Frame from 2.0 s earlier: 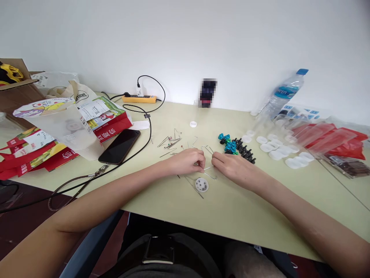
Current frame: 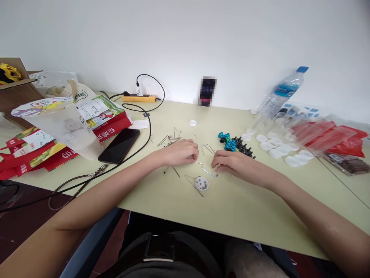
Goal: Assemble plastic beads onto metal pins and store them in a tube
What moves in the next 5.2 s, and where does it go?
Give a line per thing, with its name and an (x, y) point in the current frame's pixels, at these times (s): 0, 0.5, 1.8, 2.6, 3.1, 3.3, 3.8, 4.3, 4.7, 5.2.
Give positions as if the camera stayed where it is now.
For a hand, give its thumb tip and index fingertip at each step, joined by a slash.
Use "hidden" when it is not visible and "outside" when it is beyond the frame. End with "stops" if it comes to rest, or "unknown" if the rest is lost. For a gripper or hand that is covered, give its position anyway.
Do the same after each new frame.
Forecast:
bent metal pin: hidden (206, 163) (210, 170) (210, 173) (209, 173) (208, 173) (208, 173) hidden hidden hidden
bent metal pin: hidden hidden hidden hidden hidden hidden (207, 162) (205, 168) (207, 171) (209, 172)
left hand: (222, 164)/(220, 166) (231, 167)/(229, 171) (234, 171)/(233, 173) (236, 178)/(234, 177) (238, 178)/(234, 173) (233, 164)/(231, 165) (228, 159)/(231, 163) (227, 160)/(231, 166) (230, 167)/(229, 172) (234, 171)/(233, 175)
right hand: (247, 170)/(245, 177) (242, 164)/(237, 167) (241, 166)/(247, 172) (249, 170)/(247, 178) (253, 155)/(252, 159) (252, 160)/(253, 163) (245, 166)/(247, 173) (241, 169)/(240, 177) (246, 170)/(239, 175) (253, 171)/(240, 176)

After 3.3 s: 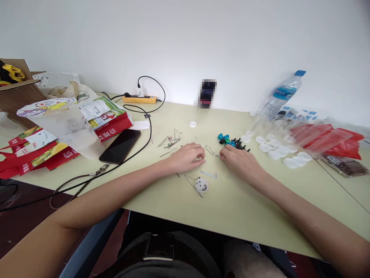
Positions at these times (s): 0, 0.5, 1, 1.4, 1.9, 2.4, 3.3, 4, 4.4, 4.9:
bent metal pin: hidden (207, 163) (205, 168) (207, 171) (208, 172) (209, 173) hidden hidden hidden hidden
bent metal pin: hidden hidden hidden hidden hidden (207, 156) (211, 157) (210, 163) (208, 160) (206, 172)
left hand: (233, 165)/(231, 166) (228, 160)/(230, 163) (227, 161)/(231, 167) (229, 168)/(229, 172) (233, 171)/(233, 175) (226, 153)/(226, 160) (226, 161)/(236, 167) (237, 167)/(236, 166) (235, 167)/(233, 169) (230, 169)/(229, 172)
right hand: (251, 161)/(252, 164) (244, 166)/(247, 174) (240, 169)/(240, 178) (246, 171)/(238, 176) (252, 171)/(240, 177) (253, 166)/(241, 170) (245, 160)/(244, 162) (241, 164)/(241, 164) (241, 162)/(239, 164) (241, 168)/(238, 172)

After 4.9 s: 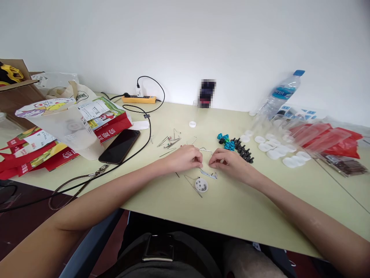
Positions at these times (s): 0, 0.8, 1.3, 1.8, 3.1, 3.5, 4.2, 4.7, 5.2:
bent metal pin: hidden hidden hidden hidden (204, 156) (206, 156) (208, 166) (209, 171) (210, 173)
left hand: (229, 169)/(228, 172) (229, 173)/(230, 174) (227, 171)/(226, 174) (231, 170)/(226, 171) (225, 154)/(227, 157) (240, 167)/(239, 167) (225, 160)/(229, 166) (223, 155)/(224, 154) (226, 155)/(224, 157)
right hand: (241, 167)/(238, 172) (245, 171)/(239, 179) (243, 170)/(240, 179) (245, 166)/(241, 174) (243, 164)/(240, 169) (241, 156)/(241, 161) (245, 163)/(243, 168) (247, 169)/(242, 179) (251, 163)/(244, 170)

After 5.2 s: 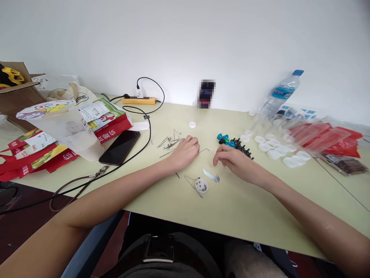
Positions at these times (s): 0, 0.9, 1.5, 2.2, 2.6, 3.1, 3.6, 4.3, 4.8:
bent metal pin: (204, 150) (208, 152) (213, 166) (210, 172) (210, 174) hidden hidden hidden hidden
bent metal pin: hidden hidden hidden hidden hidden hidden (212, 157) (210, 168) (211, 170)
left hand: (227, 156)/(224, 158) (232, 155)/(229, 160) (237, 165)/(234, 169) (222, 151)/(223, 156) (221, 146)/(218, 147) (215, 145)/(218, 148) (233, 160)/(235, 165) (234, 155)/(231, 162) (212, 149)/(214, 151)
right hand: (251, 163)/(244, 171) (250, 157)/(244, 161) (248, 165)/(246, 172) (246, 170)/(243, 180) (246, 173)/(245, 185) (250, 168)/(245, 176) (252, 160)/(244, 159) (248, 167)/(244, 174) (246, 170)/(246, 177)

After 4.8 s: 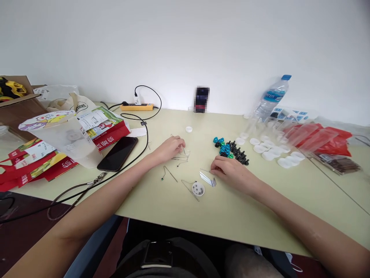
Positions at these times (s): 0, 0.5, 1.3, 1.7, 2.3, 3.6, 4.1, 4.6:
left hand: (208, 154)/(211, 155) (219, 163)/(211, 158) (223, 160)/(223, 165) (233, 169)/(232, 172) (236, 189)/(235, 183) (215, 152)/(217, 155) (235, 171)/(235, 177) (244, 185)/(243, 186)
right hand: (241, 173)/(242, 180) (243, 176)/(242, 187) (243, 165)/(238, 168) (244, 164)/(238, 167) (245, 168)/(240, 173) stops

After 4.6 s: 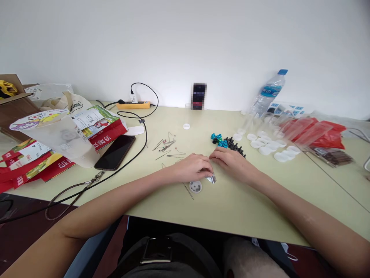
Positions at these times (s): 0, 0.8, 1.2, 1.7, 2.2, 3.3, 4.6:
black round plastic base: hidden (220, 151) (212, 151) (192, 169) stops
bent metal pin with dark bead: (188, 190) (188, 190) (188, 190) (188, 190) (188, 190) (178, 186) (181, 192)
bent metal pin with small bead: hidden hidden hidden (180, 161) hidden (189, 156) (194, 153)
left hand: (241, 181)/(241, 182) (239, 182)/(236, 178) (220, 155)/(220, 154) (205, 156)/(206, 158) (199, 157)/(202, 161) (221, 161)/(220, 159) (222, 175)/(223, 168)
right hand: (243, 162)/(239, 167) (251, 154)/(248, 154) (243, 155)/(238, 154) (227, 166)/(220, 159) (230, 176)/(223, 175) (219, 201)/(215, 199) (238, 168)/(237, 175)

